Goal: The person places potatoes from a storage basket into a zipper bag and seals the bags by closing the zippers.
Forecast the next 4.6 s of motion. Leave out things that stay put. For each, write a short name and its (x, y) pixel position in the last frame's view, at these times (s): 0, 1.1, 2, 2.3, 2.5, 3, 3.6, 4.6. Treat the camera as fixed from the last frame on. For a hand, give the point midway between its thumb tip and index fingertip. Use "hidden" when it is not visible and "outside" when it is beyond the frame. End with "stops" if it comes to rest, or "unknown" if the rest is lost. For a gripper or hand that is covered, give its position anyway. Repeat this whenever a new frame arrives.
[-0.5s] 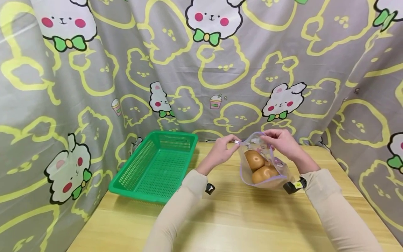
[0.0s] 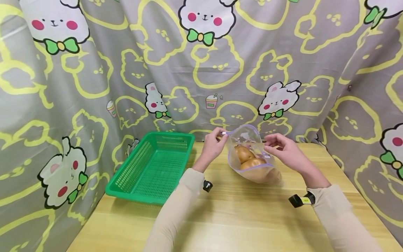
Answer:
clear zipper bag of potatoes: (254, 158) (245, 153) (244, 162) (246, 161) (247, 159) (247, 160) stops
left hand: (228, 134) (211, 132) (211, 136) (212, 133) (214, 132) (218, 131) stops
right hand: (265, 144) (279, 147) (284, 133) (286, 132) (284, 130) (251, 131) (226, 130) (224, 133)

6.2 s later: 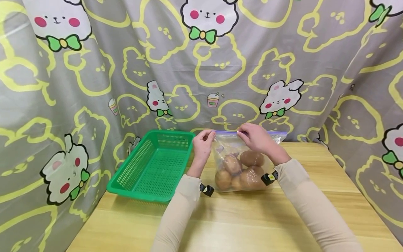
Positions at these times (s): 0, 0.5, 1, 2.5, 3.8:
left hand: (215, 132) (215, 132) (214, 132) (219, 145) (223, 164)
right hand: (238, 135) (252, 135) (264, 136) (282, 139) (258, 164)

